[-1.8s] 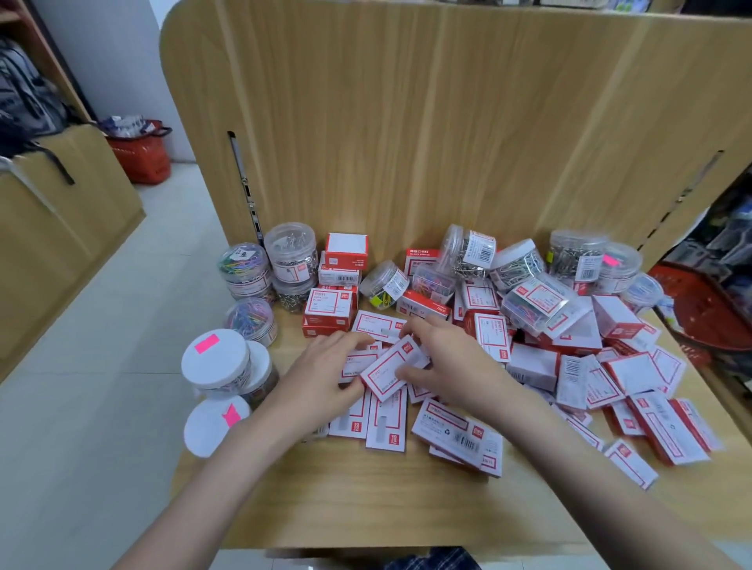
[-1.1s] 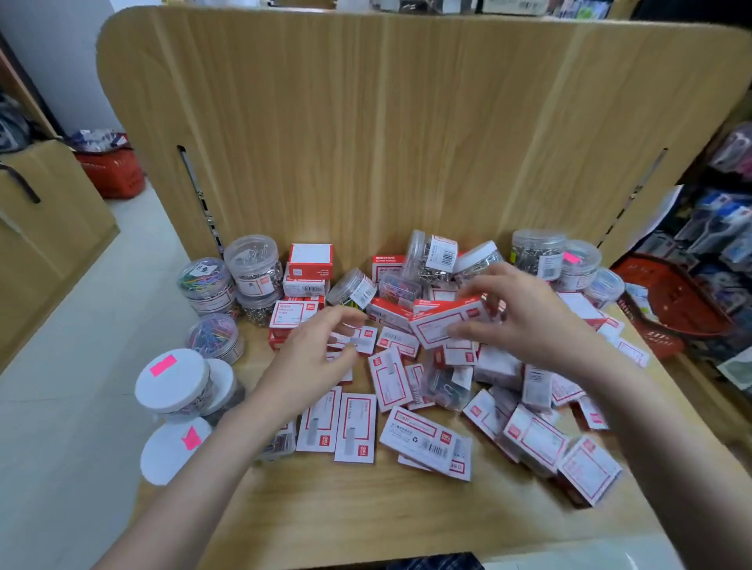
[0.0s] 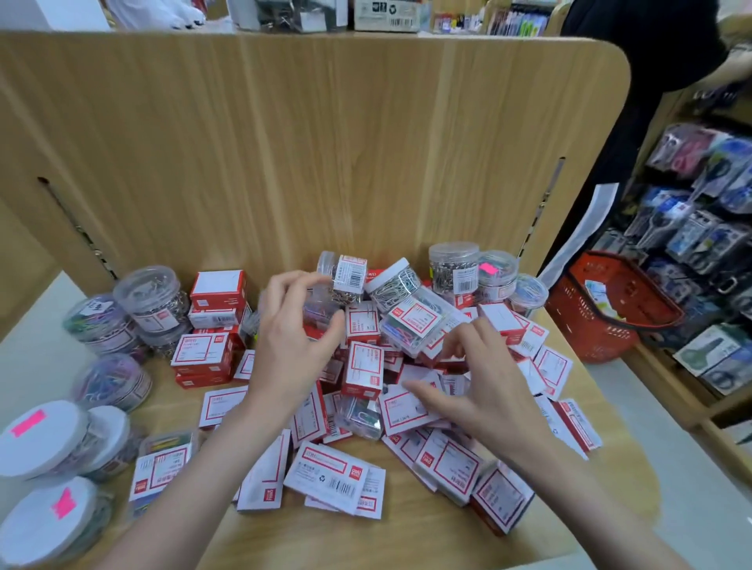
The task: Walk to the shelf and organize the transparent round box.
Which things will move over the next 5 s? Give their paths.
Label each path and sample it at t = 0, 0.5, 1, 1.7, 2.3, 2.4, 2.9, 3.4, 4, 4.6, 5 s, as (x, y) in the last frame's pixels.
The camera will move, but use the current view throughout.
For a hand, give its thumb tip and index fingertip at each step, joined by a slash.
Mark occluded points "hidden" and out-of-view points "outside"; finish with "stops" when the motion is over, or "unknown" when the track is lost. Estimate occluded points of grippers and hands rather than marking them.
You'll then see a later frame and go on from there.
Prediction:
clear round jar of metal clips: (342, 276) (341, 280) (167, 254) (129, 261) stops
white-lidded round jar: (394, 284) (391, 282) (304, 249) (115, 325) (37, 388) (37, 388) (37, 388) (37, 388) (125, 361) (54, 489) (37, 517)
small clear jar with yellow label: (250, 326) (250, 326) (250, 326) (250, 326) (250, 326) (251, 322) (252, 306) (2, 346) (54, 301) (79, 301) (79, 301)
left hand: (340, 311)/(330, 277) (352, 307)/(339, 247) (194, 267)/(138, 196) (27, 307)/(22, 279) (8, 404)/(28, 368) (25, 394)/(47, 360) (84, 380)/(103, 343) (61, 371)/(17, 299) (91, 319)/(51, 268) outside outside
right hand: (407, 380)/(445, 360) (376, 298)/(394, 258) (299, 279)/(315, 232) (129, 358)/(150, 303) (138, 354)/(126, 333) (181, 327)/(172, 314) (233, 310)/(266, 282) (23, 350)/(36, 315) (116, 387)/(119, 348) (11, 545)/(32, 468) outside/(36, 486)

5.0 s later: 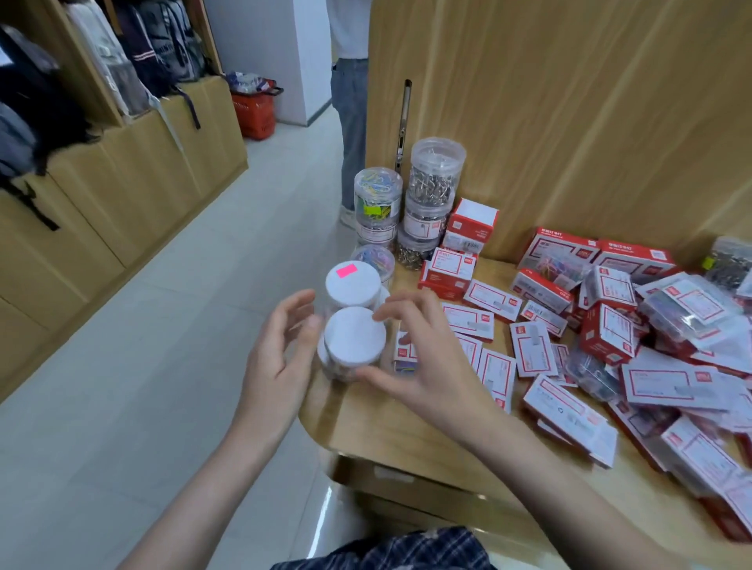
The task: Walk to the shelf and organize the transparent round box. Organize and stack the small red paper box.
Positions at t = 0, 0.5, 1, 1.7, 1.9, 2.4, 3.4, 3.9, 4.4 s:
clear plastic case of clips: (595, 375) (595, 375) (595, 375) (595, 375) (587, 375) (495, 293) (407, 280) (419, 270) (417, 282)
left hand: (317, 316)/(318, 291) (449, 336)/(461, 307) (577, 453)/(588, 393) (576, 442)/(549, 388) (577, 436)/(552, 378) (470, 386)/(446, 356) (449, 319)/(439, 282) (462, 299)/(447, 258) (452, 318)/(434, 273)
right hand: (353, 365)/(371, 319) (545, 386)/(555, 361) (596, 482)/(600, 421) (633, 384)/(608, 353) (602, 369)/(576, 332) (504, 308)/(521, 257) (435, 284)/(418, 251) (492, 270)/(481, 240) (552, 261)/(564, 245)

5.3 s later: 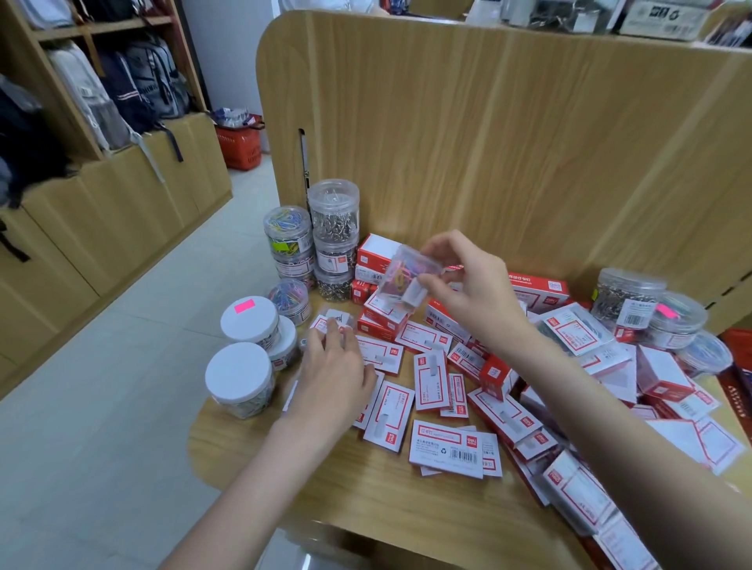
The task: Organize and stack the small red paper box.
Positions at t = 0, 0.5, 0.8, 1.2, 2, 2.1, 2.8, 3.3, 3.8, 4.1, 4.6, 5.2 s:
flat staple box with barcode: (447, 448) (447, 448) (447, 448) (447, 449) (460, 460) (461, 457) (467, 443) stops
flat white staple box: (489, 456) (489, 456) (489, 456) (489, 456) (489, 456) (489, 456) (455, 470) (456, 525) stops
clear plastic case of clips: (333, 323) (316, 356) stops
clear case of colored paper clips: (407, 279) (322, 323) stops
small red paper box: (497, 375) (497, 375) (497, 375) (497, 375) (497, 375) (497, 375) (497, 375) (494, 376) (492, 377) (481, 309) (435, 280) (404, 285)
left hand: (369, 348)/(350, 309) (328, 390)/(335, 378) (348, 418)/(360, 395) (358, 429)/(359, 395) (391, 463)/(398, 423) (393, 464)/(401, 420) (432, 415)/(440, 381) (396, 363)/(402, 335) (426, 357)/(435, 338) (399, 354)/(405, 332) (373, 360)/(381, 334) (387, 357)/(397, 329)
right hand: (420, 275)/(421, 257) (338, 298)/(337, 296) (369, 290)/(359, 289) (417, 430)/(414, 386) (450, 483)/(449, 440) (452, 481)/(454, 433) (465, 462)/(473, 429) (448, 316)/(450, 306) (499, 375)/(483, 340) (487, 319)/(481, 295) (438, 272)/(444, 266) (485, 276)/(473, 280)

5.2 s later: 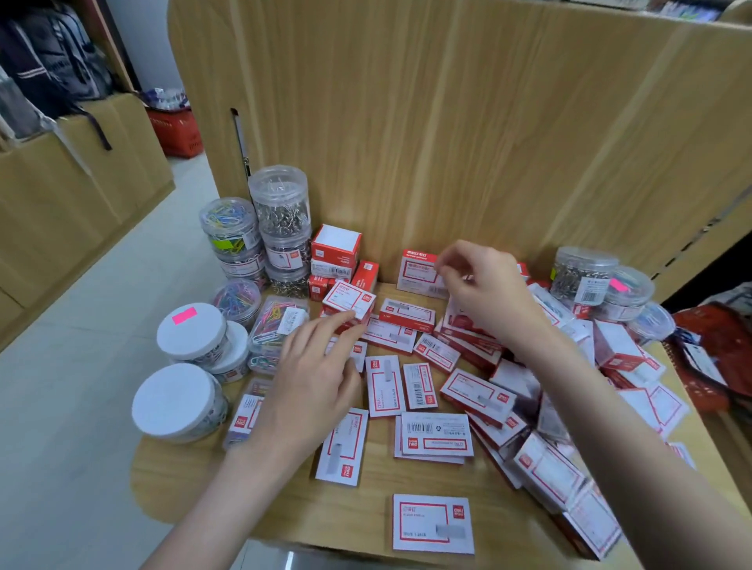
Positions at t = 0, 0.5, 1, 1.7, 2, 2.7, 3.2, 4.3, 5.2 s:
small red paper box: (515, 383) (515, 383) (513, 382) (510, 383) (476, 336) (383, 274) (383, 283) stops
small red paper box: (472, 303) (472, 303) (472, 303) (472, 303) (472, 303) (472, 303) (472, 303) (472, 303) (464, 321)
clear plastic case with red and white label: (533, 317) (533, 317) (533, 317) (533, 317) (533, 317) (533, 317) (533, 317) (533, 317) (547, 336)
red and white staple box: (478, 395) (478, 395) (478, 395) (478, 395) (478, 395) (478, 395) (478, 395) (441, 391) (435, 389)
left hand: (350, 358)/(360, 326) (418, 389)/(429, 364) (519, 380)/(523, 348) (508, 396)/(512, 384) (462, 343)/(471, 324) (362, 352)/(368, 332) (362, 350)/(371, 329) (390, 348)/(402, 332) (469, 342)/(487, 297)
right hand: (446, 264)/(435, 268) (526, 388)/(520, 375) (522, 417)/(537, 388) (540, 407)/(546, 369) (482, 348)/(491, 324) (396, 283)/(383, 277) (381, 325)/(384, 274) (467, 368)/(471, 371) (524, 361)/(529, 290)

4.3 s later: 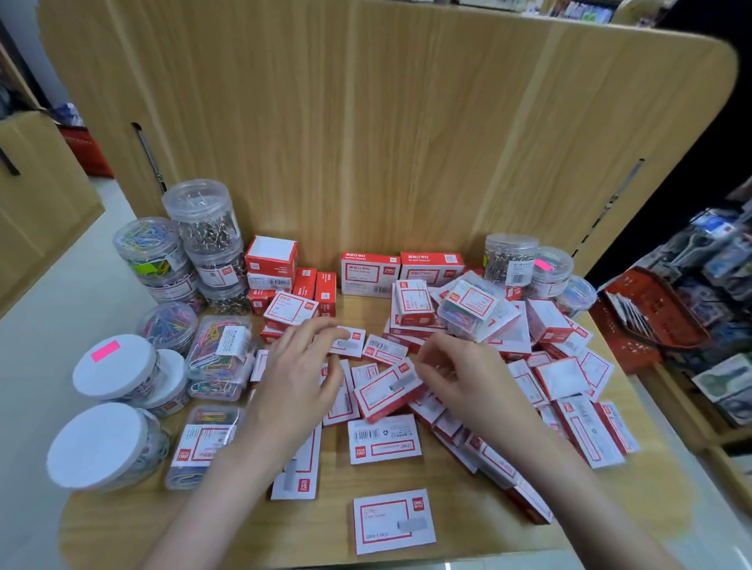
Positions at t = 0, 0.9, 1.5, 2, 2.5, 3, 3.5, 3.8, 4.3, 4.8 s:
small red paper box: (412, 301) (409, 316) (348, 370) (340, 382) stops
clear plastic case with red and white label: (469, 306) (485, 320) (444, 379) stops
large red and white staple box: (498, 317) (498, 317) (475, 306) (469, 310) (460, 321) (439, 270) (425, 275) (424, 274) (450, 247) (462, 249)
large red and white staple box: hidden (438, 302) (438, 302) (424, 308) (417, 308) (401, 301) (382, 291) (373, 288) (371, 275) (379, 269)
left hand: (335, 354)/(347, 336) (414, 336)/(426, 290) (356, 395)/(369, 352) (421, 312)/(405, 278) (413, 345)/(403, 283) (401, 299)/(367, 325) (360, 296)/(358, 274) (352, 290)/(352, 272) (357, 277)/(352, 252) (414, 332)/(411, 300)
right hand: (412, 362)/(416, 365) (465, 348)/(463, 280) (470, 320)/(484, 301) (461, 321)/(499, 290) (468, 330)/(478, 291) (455, 277)/(450, 249) (446, 287)/(437, 262) (448, 280)/(435, 254) (469, 254)/(466, 228) (481, 256)/(479, 230)

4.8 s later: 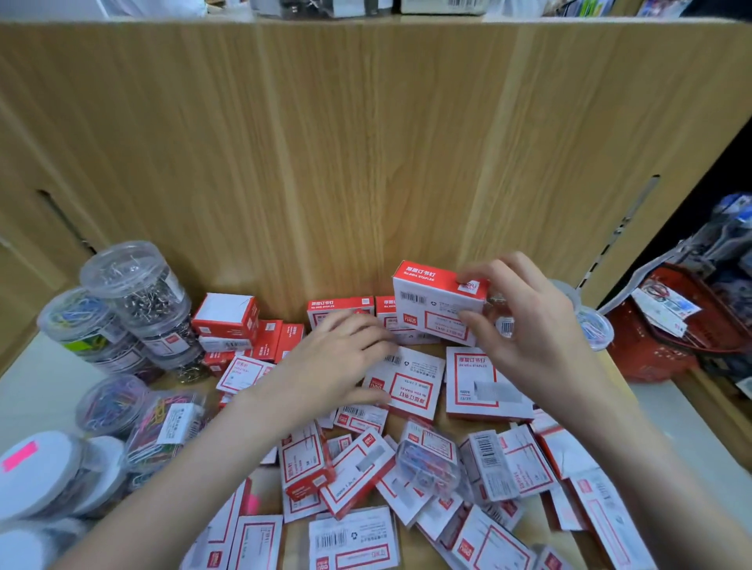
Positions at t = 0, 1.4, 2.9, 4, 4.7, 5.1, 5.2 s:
clear plastic case with red and white label: (429, 456) (429, 456) (428, 454) (151, 426) stops
large red and white staple box: (438, 302) (417, 328) (406, 335) stops
large red and white staple box: (347, 326) (334, 334) stops
large red and white staple box: (408, 381) (414, 381) (404, 365) stops
clear round jar of metal pins: (505, 299) (505, 299) (505, 299) (505, 299) (503, 306) (496, 313) (451, 338)
left hand: (392, 398)/(391, 352) (402, 388)/(412, 347) (333, 375)/(342, 358) outside/(142, 537) (350, 435)/(363, 418) (354, 425)/(366, 401) (368, 422)/(370, 378)
right hand: (463, 309)/(456, 279) (447, 327)/(441, 307) (407, 477)/(413, 425) (145, 460)/(154, 414) (497, 331)/(524, 285) (468, 346)/(497, 283) (436, 383)/(463, 298)

